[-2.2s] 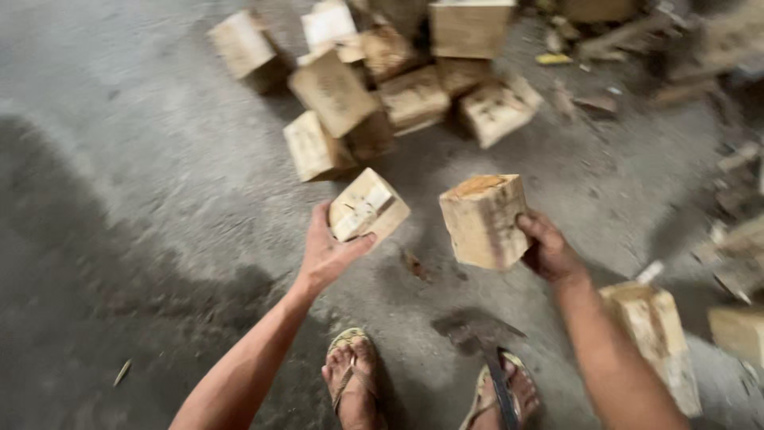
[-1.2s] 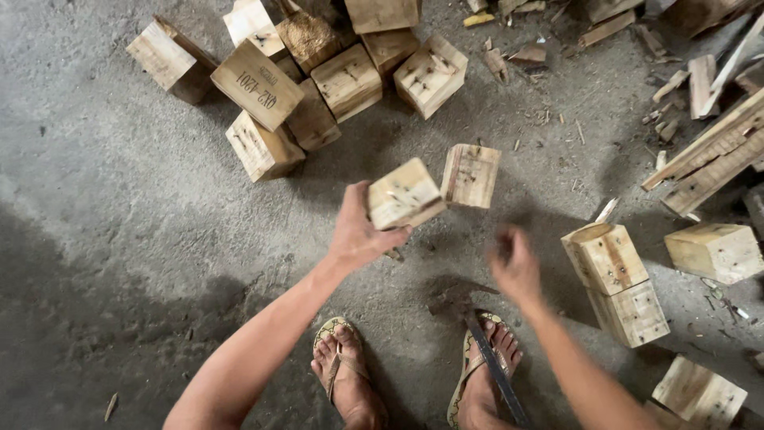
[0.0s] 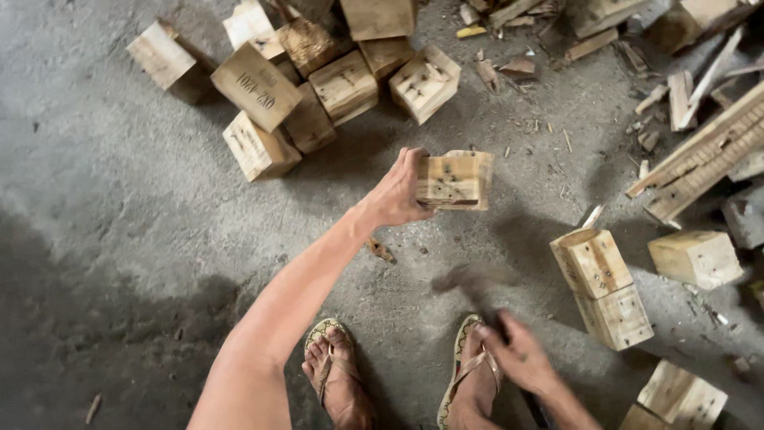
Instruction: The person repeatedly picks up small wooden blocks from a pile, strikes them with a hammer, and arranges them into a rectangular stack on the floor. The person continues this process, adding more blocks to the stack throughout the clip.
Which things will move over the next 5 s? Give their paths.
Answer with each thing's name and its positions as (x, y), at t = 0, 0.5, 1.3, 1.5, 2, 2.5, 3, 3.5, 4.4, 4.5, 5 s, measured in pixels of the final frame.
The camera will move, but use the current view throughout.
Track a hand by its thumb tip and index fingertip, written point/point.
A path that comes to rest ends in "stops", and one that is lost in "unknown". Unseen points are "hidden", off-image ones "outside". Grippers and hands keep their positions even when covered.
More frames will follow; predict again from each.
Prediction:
claw hammer with dark handle: (492, 318) (512, 222) (590, 231) (567, 243) (639, 243) (615, 222) (596, 184) (520, 201) (585, 253) (578, 255) (518, 247)
yellowish wooden block with nails: (450, 182) (459, 180) (462, 179) (462, 180) (460, 181) (465, 179) (466, 180) (468, 183) (437, 202) (445, 205) (439, 203)
left hand: (433, 213)/(425, 150) (434, 207)/(432, 150) (436, 208)/(433, 151) (436, 208)/(433, 156) (432, 211)/(431, 156) (436, 208)/(435, 156) (440, 208)/(436, 155) (437, 207)/(431, 158) (401, 183)/(434, 205) (407, 184)/(440, 215) (417, 181)/(430, 200)
right hand: (487, 330)/(493, 319) (530, 256)/(535, 240) (557, 277)/(560, 257) (533, 261)/(548, 244) (553, 257)/(562, 249) (574, 253)/(579, 255) (569, 236)/(584, 220) (531, 230)/(543, 227) (567, 272)/(564, 270) (560, 273)/(556, 271) (504, 266)/(515, 274)

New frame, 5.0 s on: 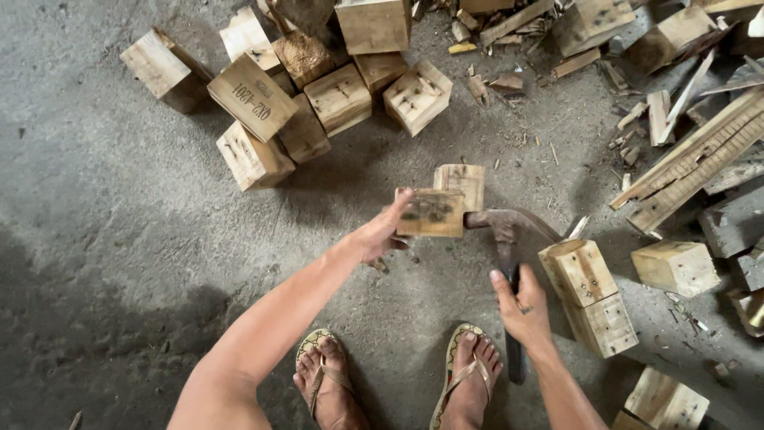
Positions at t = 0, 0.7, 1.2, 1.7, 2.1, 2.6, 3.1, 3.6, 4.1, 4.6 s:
claw hammer with dark handle: (509, 257) (607, 251) (547, 231) (505, 235) (615, 244) (683, 310) (691, 307) (550, 248) (495, 261) (495, 230)
yellowish wooden block with nails: (431, 213) (453, 203) (457, 200) (459, 202) (462, 203) (463, 201) (458, 198) (417, 181) (389, 204) (406, 216)
left hand: (409, 192)/(422, 210) (436, 184)/(415, 173) (434, 180)/(419, 174) (435, 181)/(421, 179) (447, 197)/(436, 177) (440, 190)/(436, 178) (431, 183)/(420, 175) (399, 196)/(378, 164) (380, 239)/(354, 185) (403, 252)/(377, 210)
right hand: (494, 275)/(505, 283) (566, 284)/(565, 275) (539, 267)/(553, 260) (508, 264)/(523, 255) (540, 264)/(554, 251) (550, 267)/(569, 247) (549, 261)/(557, 259) (532, 270)/(532, 267) (491, 281)/(487, 281) (466, 258)/(480, 257)

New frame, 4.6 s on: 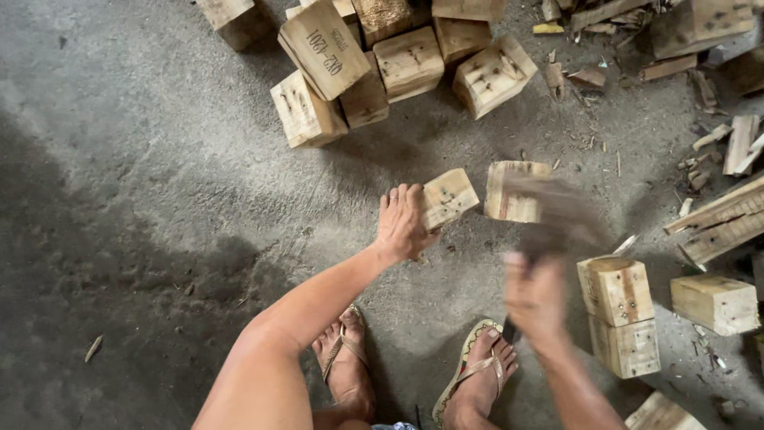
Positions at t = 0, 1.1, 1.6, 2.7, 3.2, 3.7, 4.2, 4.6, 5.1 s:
claw hammer with dark handle: (543, 233) (485, 217) (521, 222) (574, 274) (687, 354) (707, 332) (523, 265) (548, 296) (605, 292)
yellowish wooden block with nails: (445, 198) (441, 193) (446, 193) (450, 192) (457, 195) (459, 195) (460, 193) (433, 189) (433, 189)
wooden block with reddish stripe: (517, 191) (517, 191) (517, 191) (517, 191) (517, 191) (517, 191) (517, 191) (517, 191) (512, 208)
left hand: (435, 234)/(417, 187) (436, 229)/(416, 183) (435, 232)/(416, 185) (439, 227)/(424, 181) (440, 229)/(430, 182) (441, 228)/(432, 180) (438, 231)/(429, 178) (490, 257)/(498, 210) (472, 228)/(507, 189)
right hand: (507, 255)/(519, 256) (495, 243)/(507, 245) (496, 241)/(507, 249) (512, 258)/(528, 243) (566, 280)/(575, 267) (633, 307)/(611, 284) (510, 279)/(515, 286) (536, 316)/(531, 323) (575, 307)/(568, 309)

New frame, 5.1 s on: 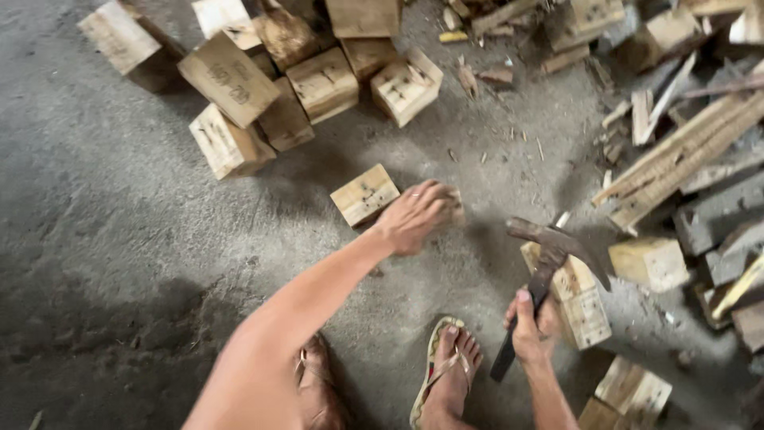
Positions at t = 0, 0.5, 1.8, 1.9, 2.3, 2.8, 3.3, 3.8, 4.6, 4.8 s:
claw hammer with dark handle: (544, 272) (637, 342) (425, 366) stops
yellowish wooden block with nails: (365, 196) (365, 196) (365, 196) (371, 210) (385, 214) (381, 211) (441, 260) (511, 291) (516, 295) (518, 295)
wooden block with reddish stripe: (444, 207) (440, 220) (434, 219) (434, 219) (432, 219) (417, 220) (459, 288) (514, 342) (523, 345) (527, 346)
left hand: (421, 232)/(446, 189) (427, 247)/(428, 192) (339, 232)/(367, 183) (346, 235)/(374, 185) (375, 245)/(391, 189) (382, 251)/(387, 192) (420, 298)/(453, 253) (467, 317)/(494, 256) (488, 324)/(496, 256) (495, 322)/(498, 255)
right hand: (525, 292)/(521, 295) (532, 282)/(539, 275) (442, 322)/(465, 287) (446, 280)/(474, 231) (427, 246)/(443, 197) (425, 248)/(439, 194) (442, 310)/(493, 281) (494, 350)/(546, 355) (507, 355)/(540, 358) (509, 357)/(543, 358)

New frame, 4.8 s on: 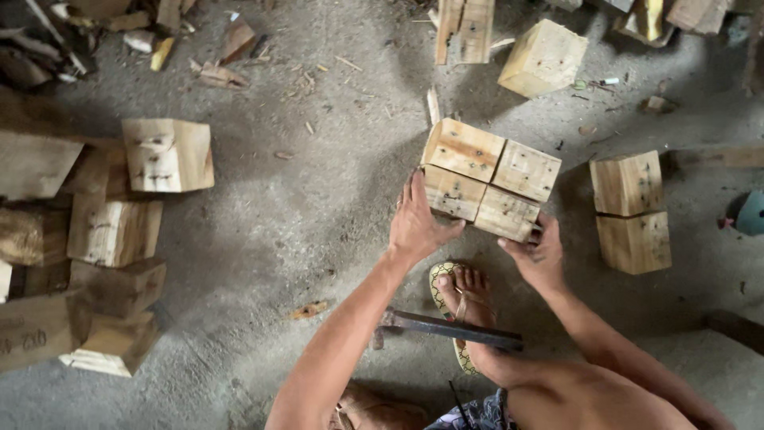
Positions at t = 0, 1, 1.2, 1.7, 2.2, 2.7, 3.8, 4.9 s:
yellowish wooden block with nails: (452, 193) (440, 192) (440, 192) (440, 192) (440, 192) (452, 194) (444, 195) (384, 210)
wooden block with reddish stripe: (507, 214) (510, 212) (510, 215) (513, 219) (503, 213) (517, 174) (519, 176) (499, 127)
wooden block with orange streak: (464, 149) (464, 149) (464, 149) (464, 149) (464, 149) (464, 149) (464, 149) (440, 110)
pale wooden block with nail holes: (526, 171) (526, 171) (531, 162) (560, 232) (563, 228) (575, 195) (572, 198) (559, 143)
left hand: (461, 225)/(414, 168) (473, 243)/(499, 210) (475, 244)/(501, 217) (471, 246)/(499, 218) (468, 249)/(497, 216) (457, 224)/(435, 164) (440, 217)/(403, 165) (438, 149)/(399, 98)
right hand: (502, 236)/(532, 206) (512, 186)/(537, 130) (528, 196)/(545, 142) (532, 258)/(551, 206) (503, 255)/(531, 194) (513, 207)/(538, 153) (447, 257)/(470, 202) (522, 166)/(580, 114)

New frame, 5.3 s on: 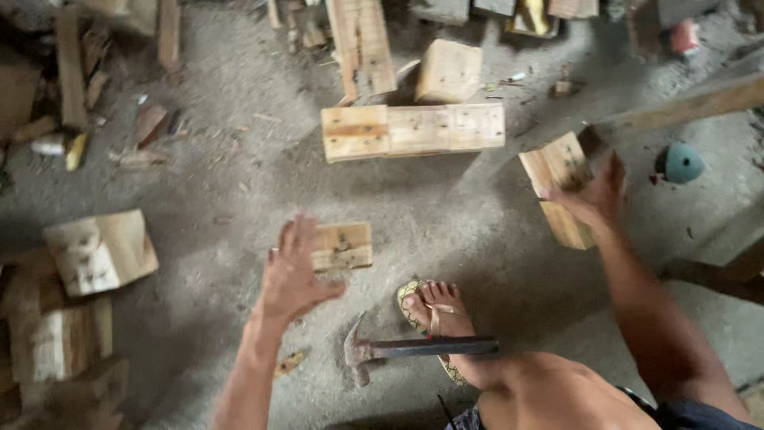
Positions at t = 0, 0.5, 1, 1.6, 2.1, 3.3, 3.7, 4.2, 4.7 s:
claw hammer with dark handle: (406, 349) (406, 349) (406, 349) (406, 349) (406, 349) (406, 349) (406, 349) (395, 315) (385, 308)
yellowish wooden block with nails: (339, 246) (294, 269) (254, 290) (250, 295) (315, 264) (363, 174) (353, 170) stops
brownish wooden block with dark nail stains: (555, 166) (447, 219) (296, 248) (292, 255) (370, 245) (422, 168) (413, 167) stops
tan wooden block with nail holes: (571, 223) (498, 217) (340, 207) (335, 215) (425, 224) (481, 164) (476, 161) (476, 161) hidden
left hand: (340, 279)/(310, 209) (303, 295)/(273, 253) (282, 313)/(223, 276) (294, 310)/(225, 268) (346, 286)/(324, 232) (357, 218)/(326, 179) (330, 236)/(291, 198) (197, 345)/(177, 336) (76, 391)/outside
right hand: (545, 181)/(616, 139) (466, 241)/(467, 195) (338, 246)/(283, 220) (368, 244)/(303, 180) (419, 259)/(401, 200) (438, 184)/(508, 140) (450, 206)/(514, 161) (431, 308)/(416, 282) (419, 295)/(406, 266)

